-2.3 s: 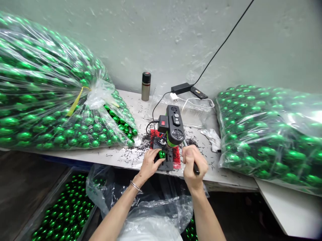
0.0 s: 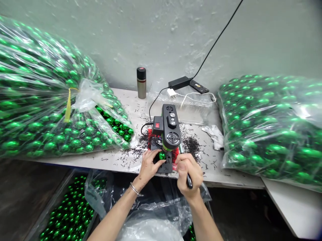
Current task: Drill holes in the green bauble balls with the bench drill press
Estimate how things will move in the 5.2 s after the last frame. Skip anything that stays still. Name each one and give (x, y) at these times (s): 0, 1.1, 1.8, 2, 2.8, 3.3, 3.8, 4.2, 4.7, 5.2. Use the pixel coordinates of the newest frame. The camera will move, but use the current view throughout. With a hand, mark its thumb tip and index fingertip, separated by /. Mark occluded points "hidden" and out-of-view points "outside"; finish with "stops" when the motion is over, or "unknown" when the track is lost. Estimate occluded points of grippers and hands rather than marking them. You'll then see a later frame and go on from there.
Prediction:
drill press lever with black grip: (189, 180) (193, 177) (188, 180) (189, 180) (188, 180) (188, 181) (187, 180) stops
green bauble ball: (162, 156) (158, 169) hidden hidden hidden hidden hidden hidden hidden hidden
green bauble ball: hidden hidden (127, 133) (132, 143) (161, 154) (160, 155) (158, 152) (161, 156) stops
left hand: (164, 158)/(162, 151) (161, 176)/(158, 162) (133, 136)/(130, 133) (133, 141)/(134, 138) (163, 157)/(161, 150) (161, 158)/(160, 150) (158, 155)/(158, 149) (161, 159)/(162, 151) (163, 159)/(162, 151) (164, 159)/(163, 151)

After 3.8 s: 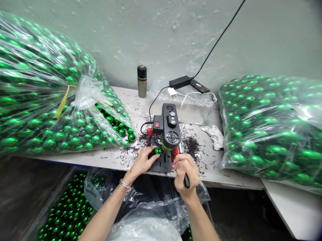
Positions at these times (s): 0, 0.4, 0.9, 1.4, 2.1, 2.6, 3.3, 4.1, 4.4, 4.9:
drill press lever with black grip: (186, 180) (186, 180) (181, 181) (184, 180) (187, 179) (187, 179) (186, 179) (195, 173) (192, 176) (182, 181)
green bauble ball: (157, 151) (160, 156) (162, 155) (161, 155) (147, 201) hidden hidden hidden hidden hidden
green bauble ball: (131, 137) (131, 137) (131, 137) (131, 137) (129, 134) (129, 137) (159, 152) (158, 152) (160, 155) (162, 155)
left hand: (158, 155)/(158, 148) (160, 158)/(162, 151) (163, 158)/(162, 151) (163, 158)/(162, 150) (134, 137)/(133, 133) (135, 140)/(133, 134) (161, 153)/(159, 147) (156, 155)/(158, 148) (160, 158)/(161, 150) (162, 158)/(162, 151)

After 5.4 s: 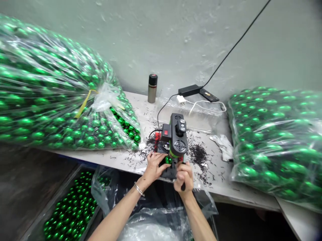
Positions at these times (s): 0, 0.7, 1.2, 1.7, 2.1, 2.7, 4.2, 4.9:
drill press lever with black grip: (183, 185) (196, 187) (201, 183) (201, 184) (187, 187) (192, 188) (200, 184) (195, 188)
green bauble ball: (168, 160) (150, 189) hidden hidden hidden hidden hidden hidden
green bauble ball: hidden hidden (153, 152) (166, 158) (168, 160) (168, 160) hidden hidden
left hand: (169, 163)/(169, 155) (139, 139)/(140, 137) (154, 151)/(152, 146) (167, 162)/(166, 154) (168, 162)/(166, 155) (168, 162)/(167, 156) (164, 158)/(163, 152) (165, 160)/(164, 153)
right hand: (183, 173)/(178, 179) (188, 168)/(184, 179) (192, 163)/(188, 176) (192, 165)/(187, 175) (185, 173)/(179, 177) (188, 171)/(182, 178) (191, 165)/(187, 176) (189, 169)/(183, 177)

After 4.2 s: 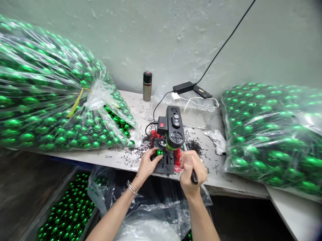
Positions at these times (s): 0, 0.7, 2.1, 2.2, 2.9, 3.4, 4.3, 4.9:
drill press lever with black grip: (194, 176) (190, 180) (181, 181) (181, 182) (191, 179) stops
green bauble ball: (159, 153) (162, 151) (167, 149) (165, 151) (166, 179) (166, 179) hidden hidden
green bauble ball: hidden hidden (133, 137) (133, 137) (133, 137) (135, 135) (162, 155) (162, 153)
left hand: (160, 155)/(159, 149) (161, 157)/(160, 150) (166, 159)/(164, 153) (166, 160)/(164, 153) (138, 159)/(147, 148) (139, 137)/(139, 131) (163, 158)/(162, 150) (163, 157)/(162, 150)
right hand: (185, 158)/(181, 169) (183, 162)/(179, 171) (179, 170)/(174, 174) (178, 169)/(173, 173) (185, 161)/(180, 171) stops

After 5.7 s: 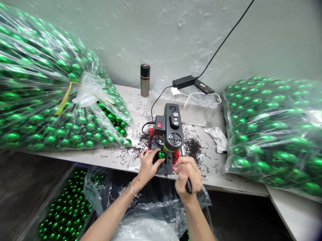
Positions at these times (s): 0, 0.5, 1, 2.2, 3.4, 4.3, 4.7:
drill press lever with black grip: (188, 185) (187, 186) (179, 184) (189, 183) (189, 184) (191, 182) (192, 181)
green bauble ball: (162, 155) (162, 156) (162, 156) (143, 189) hidden hidden hidden
green bauble ball: hidden hidden hidden hidden (162, 155) (162, 154) (146, 167)
left hand: (161, 158)/(160, 150) (163, 159)/(163, 152) (163, 159)/(163, 152) (126, 134)/(128, 134) (164, 159)/(163, 151) (163, 159)/(162, 151) (148, 173)/(145, 162)
right hand: (181, 167)/(175, 174) (180, 168)/(175, 174) (177, 172)/(171, 174) (183, 165)/(178, 176) (183, 166)/(177, 177) (185, 164)/(178, 175) (185, 162)/(179, 175)

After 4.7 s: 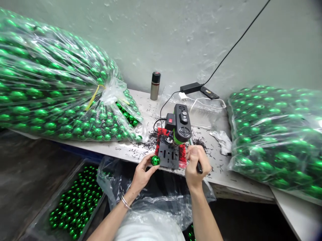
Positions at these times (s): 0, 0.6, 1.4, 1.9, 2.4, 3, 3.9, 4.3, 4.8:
drill press lever with black grip: (199, 167) (198, 170) (196, 169) (196, 170) (195, 171) (195, 171) (195, 171) (193, 172) (186, 173)
green bauble ball: (155, 160) (154, 179) hidden hidden hidden hidden hidden hidden hidden
green bauble ball: hidden hidden hidden hidden hidden (141, 122) (167, 150) (170, 152) (170, 152)
left hand: (157, 165)/(155, 156) (146, 160)/(150, 156) (126, 108)/(118, 100) (132, 114)/(126, 110) (134, 123)/(138, 121) (142, 125)/(142, 121) (167, 153)/(167, 147) (171, 155)/(170, 149) (171, 156)/(170, 149)
right hand: (193, 151)/(187, 162) (191, 153)/(186, 163) (189, 154)/(186, 164) (189, 155)/(185, 164) (189, 156)/(186, 165) (189, 156)/(185, 165) (189, 156)/(184, 164) (189, 158)/(183, 165) (185, 163)/(179, 166)

